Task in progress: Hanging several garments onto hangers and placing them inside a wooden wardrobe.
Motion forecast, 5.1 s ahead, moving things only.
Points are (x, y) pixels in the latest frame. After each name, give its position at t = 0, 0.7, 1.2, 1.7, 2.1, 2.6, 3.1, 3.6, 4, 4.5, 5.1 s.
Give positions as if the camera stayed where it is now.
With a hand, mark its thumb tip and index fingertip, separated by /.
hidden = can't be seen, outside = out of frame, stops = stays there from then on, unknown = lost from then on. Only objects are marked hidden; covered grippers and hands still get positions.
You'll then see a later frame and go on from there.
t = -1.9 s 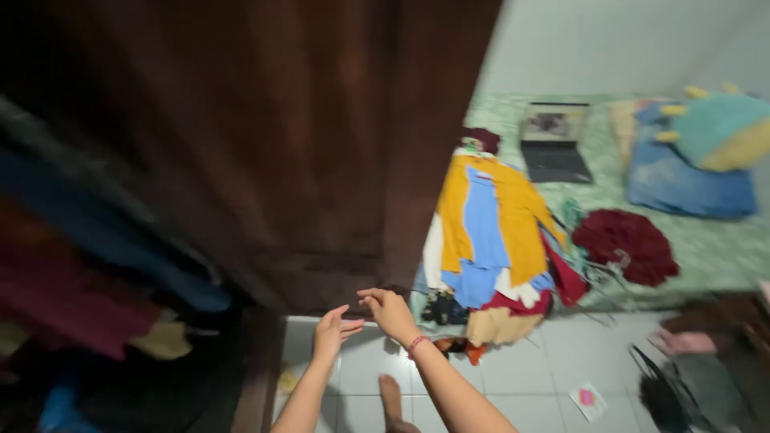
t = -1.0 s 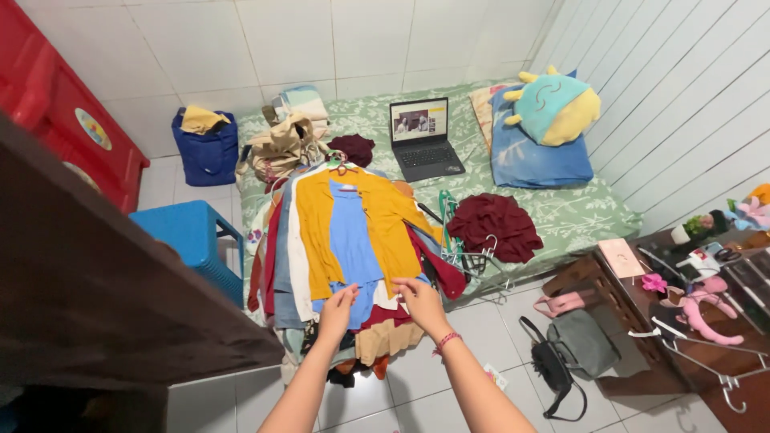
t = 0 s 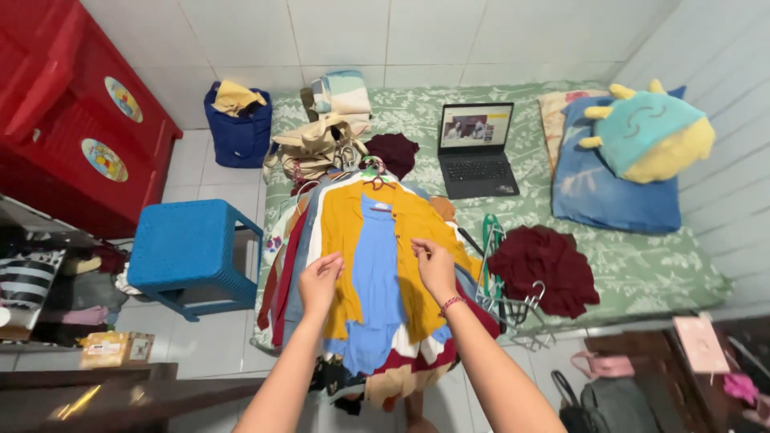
yellow shirt over blue top on pink hanger: (380, 259) (380, 259) (383, 255) (390, 257) (408, 255) (429, 242) (442, 232) (446, 256) (443, 227) (414, 226) (399, 220)
left hand: (340, 260)/(339, 254) (359, 220)/(351, 218) (345, 240)/(337, 239) (358, 227)/(350, 223) (376, 198)/(365, 185) (415, 204)/(399, 199) (436, 237)/(416, 235) (449, 234)/(423, 233) (458, 215)/(431, 217) (427, 215)/(408, 227) (401, 193)/(394, 207)
right hand: (419, 249)/(414, 242) (423, 185)/(418, 182) (412, 181)/(413, 168) (423, 185)/(418, 178) (453, 185)/(448, 177) (488, 177)/(480, 169) (531, 187)/(539, 159) (526, 204)/(533, 173) (528, 178)/(529, 152) (520, 171)/(513, 163) (464, 175)/(461, 172)

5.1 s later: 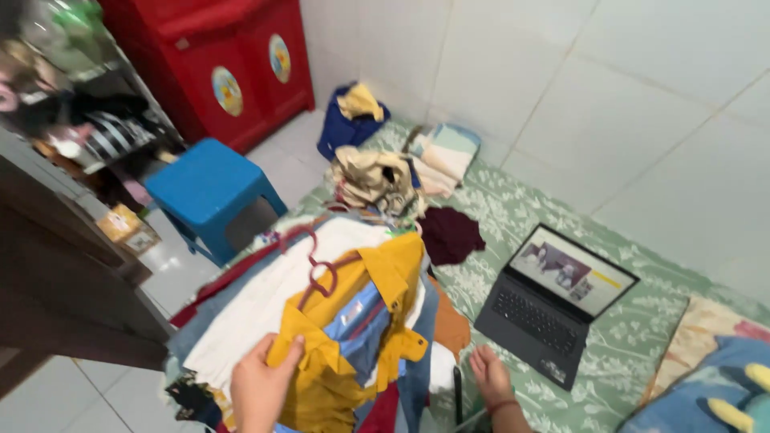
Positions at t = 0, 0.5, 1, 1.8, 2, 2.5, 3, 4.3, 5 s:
yellow shirt over blue top on pink hanger: (355, 337) (355, 311) (359, 304) (352, 305) (356, 311) (363, 345) (256, 409) hidden outside
black laptop: (547, 302) (547, 302) (550, 298) (586, 313) stops
left hand: (300, 339)/(288, 344) (309, 306)/(302, 315) (323, 309)/(316, 309) (320, 316)/(312, 316) (324, 317)/(315, 318) (313, 351)/(292, 350) outside unknown
right hand: (480, 352)/(482, 345) (476, 351)/(473, 350) (490, 337)/(487, 331) (598, 381)/(591, 377) (579, 400)/(569, 395) (522, 394)/(526, 377) (353, 328)/(383, 261) unknown

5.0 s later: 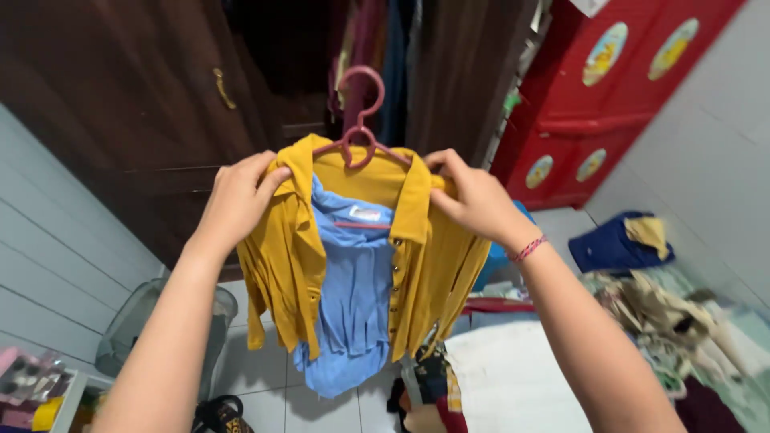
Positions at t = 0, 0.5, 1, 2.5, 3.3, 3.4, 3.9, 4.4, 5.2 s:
yellow shirt over blue top on pink hanger: (359, 253) (328, 200) (308, 109) (340, 60) (324, 32) (324, 32) (324, 32) (324, 32) hidden
left hand: (288, 169)/(278, 161) (272, 148)/(251, 111) (278, 85)/(269, 55) (312, 51)/(312, 35) (331, 70)/(332, 50) (335, 80)/(336, 57) (370, 146)/(385, 130) (438, 262)/(466, 248) (502, 309)/(522, 292)
right hand: (432, 187)/(439, 168) (349, 133)/(345, 115) (343, 59)/(350, 47) (355, 22)/(364, 6) (351, 42)/(359, 15) (357, 47)/(365, 25) (384, 110)/(388, 96) (442, 270)/(451, 252) outside/(567, 420)

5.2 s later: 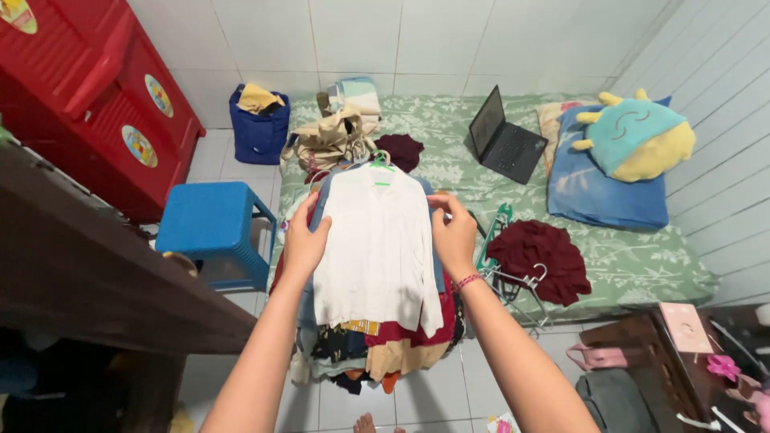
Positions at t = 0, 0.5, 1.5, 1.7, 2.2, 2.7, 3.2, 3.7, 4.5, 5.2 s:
white shirt on green hanger: (375, 247) (375, 247) (369, 233) (364, 222) (373, 239) (360, 243) (399, 225) (412, 177) (425, 164) (363, 278)
denim jacket on pale pink hanger: (433, 247) (433, 247) (433, 247) (433, 247) (433, 247) (372, 219) (379, 207) (459, 163) (504, 117) (428, 208)
left hand: (328, 219)/(314, 194) (339, 184)/(326, 164) (349, 174)/(342, 164) (350, 177)/(340, 164) (359, 160)/(360, 158) (335, 169)/(333, 159) (365, 144)/(357, 124) (397, 94)/(381, 46) (391, 34)/(360, 15) (318, 218)/(307, 199)
right hand: (440, 210)/(432, 200) (437, 153)/(431, 145) (407, 164)/(408, 152) (401, 154)/(399, 148) (412, 176)/(403, 167) (401, 166)/(406, 154) (440, 153)/(445, 149) (483, 113)/(484, 100) (511, 101)/(518, 80) (519, 137)/(520, 118)

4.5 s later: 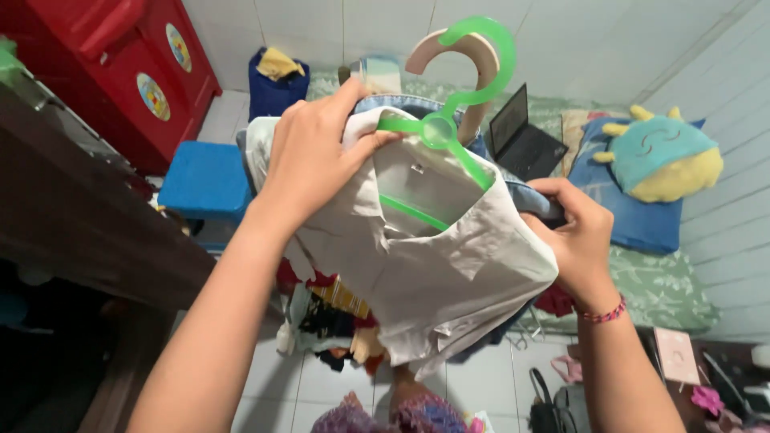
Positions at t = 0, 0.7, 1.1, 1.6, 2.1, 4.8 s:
white shirt on green hanger: (415, 247) (332, 332) (212, 420) outside outside hidden
denim jacket on pale pink hanger: (511, 198) (413, 275) (284, 311) outside outside outside
left hand: (399, 133)/(368, 105) (286, 298)/(278, 279) outside outside outside unknown
right hand: (517, 211)/(530, 191) (520, 242)/(524, 224) (378, 255)/(367, 241) (140, 325)/(134, 297) outside outside

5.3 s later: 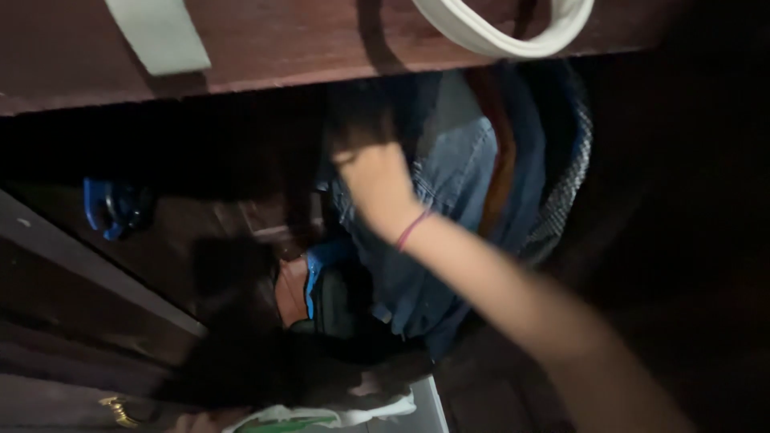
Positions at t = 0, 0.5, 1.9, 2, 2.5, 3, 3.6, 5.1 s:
white shirt on green hanger: hidden (308, 406) outside outside outside outside outside outside
right hand: (357, 169)/(345, 142) (399, 264)/(401, 232) outside outside outside outside outside outside

